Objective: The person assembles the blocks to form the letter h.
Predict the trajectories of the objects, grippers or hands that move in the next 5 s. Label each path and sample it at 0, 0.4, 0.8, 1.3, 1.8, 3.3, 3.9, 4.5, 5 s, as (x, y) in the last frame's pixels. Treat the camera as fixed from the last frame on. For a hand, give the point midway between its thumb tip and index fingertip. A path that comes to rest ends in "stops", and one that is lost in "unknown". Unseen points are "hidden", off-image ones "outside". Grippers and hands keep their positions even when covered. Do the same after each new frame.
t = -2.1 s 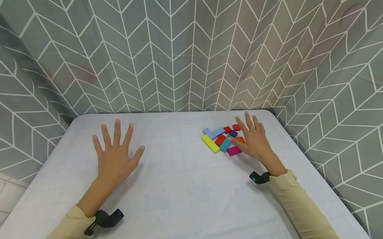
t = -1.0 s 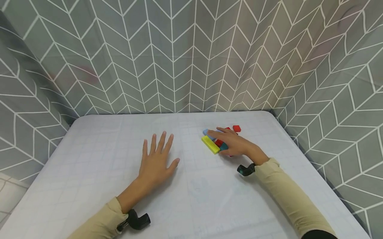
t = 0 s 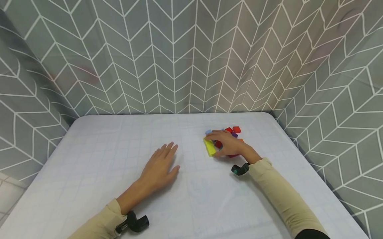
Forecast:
long yellow block: (209, 147) (206, 147) (194, 156) (183, 166) (175, 173) (165, 182) (163, 184) stops
left hand: (175, 156) (167, 154) (155, 155) (150, 159) (149, 162) (164, 180) (164, 185) stops
right hand: (208, 148) (204, 149) (192, 159) (180, 168) (172, 175) (171, 172) (209, 148) (226, 146) (226, 148)

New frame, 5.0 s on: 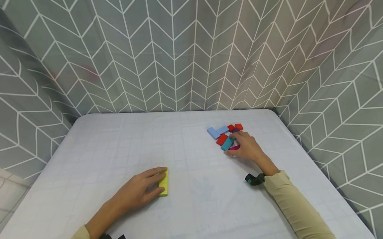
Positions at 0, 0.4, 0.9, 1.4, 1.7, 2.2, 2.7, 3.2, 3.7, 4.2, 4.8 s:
long teal block: (228, 143) (228, 142) (229, 140) (228, 139) (228, 138) (223, 136) (213, 137) (203, 138) (192, 140) (180, 145) (171, 151)
right hand: (228, 145) (228, 145) (228, 143) (229, 141) (227, 140) (222, 139) (212, 140) (201, 141) (190, 143) (178, 148) (169, 155)

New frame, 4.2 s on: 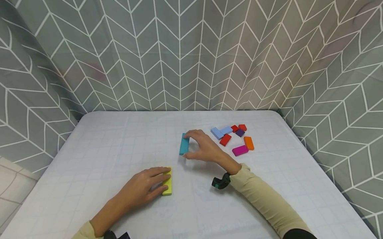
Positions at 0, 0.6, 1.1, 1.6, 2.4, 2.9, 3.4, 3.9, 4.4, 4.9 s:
long teal block: (184, 144) (175, 150) (170, 154) (169, 156) stops
left hand: (168, 185) (168, 185) (167, 185) (167, 185) (168, 176) (169, 175) unknown
right hand: (182, 147) (173, 154) (168, 157) (166, 160) (172, 153) (193, 144) (211, 132) (218, 129) (216, 133) (215, 134)

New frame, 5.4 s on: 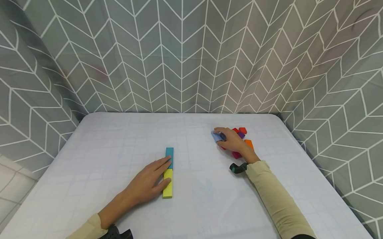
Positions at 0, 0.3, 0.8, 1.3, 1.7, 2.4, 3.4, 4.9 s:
light blue block: (216, 136) (216, 137) (216, 137) (215, 136) (216, 134) (207, 130) (189, 131) (171, 142)
right hand: (215, 137) (215, 138) (215, 138) (215, 137) (215, 134) (206, 132) (187, 132) (168, 144)

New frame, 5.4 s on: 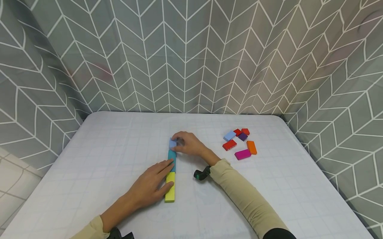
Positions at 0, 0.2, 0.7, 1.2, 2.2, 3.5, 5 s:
right hand: (170, 145) (170, 146) (171, 146) (171, 146) (196, 136) (225, 133) (224, 131)

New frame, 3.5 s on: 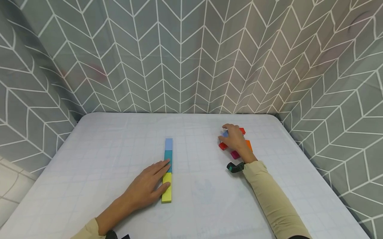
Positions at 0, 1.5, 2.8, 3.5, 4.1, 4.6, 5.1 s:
light blue block: (226, 134) (222, 130) (198, 127) (185, 126) (173, 129) (169, 131) (170, 133)
right hand: (221, 132) (220, 131) (195, 128) (182, 126) (170, 130) (165, 130) (165, 132)

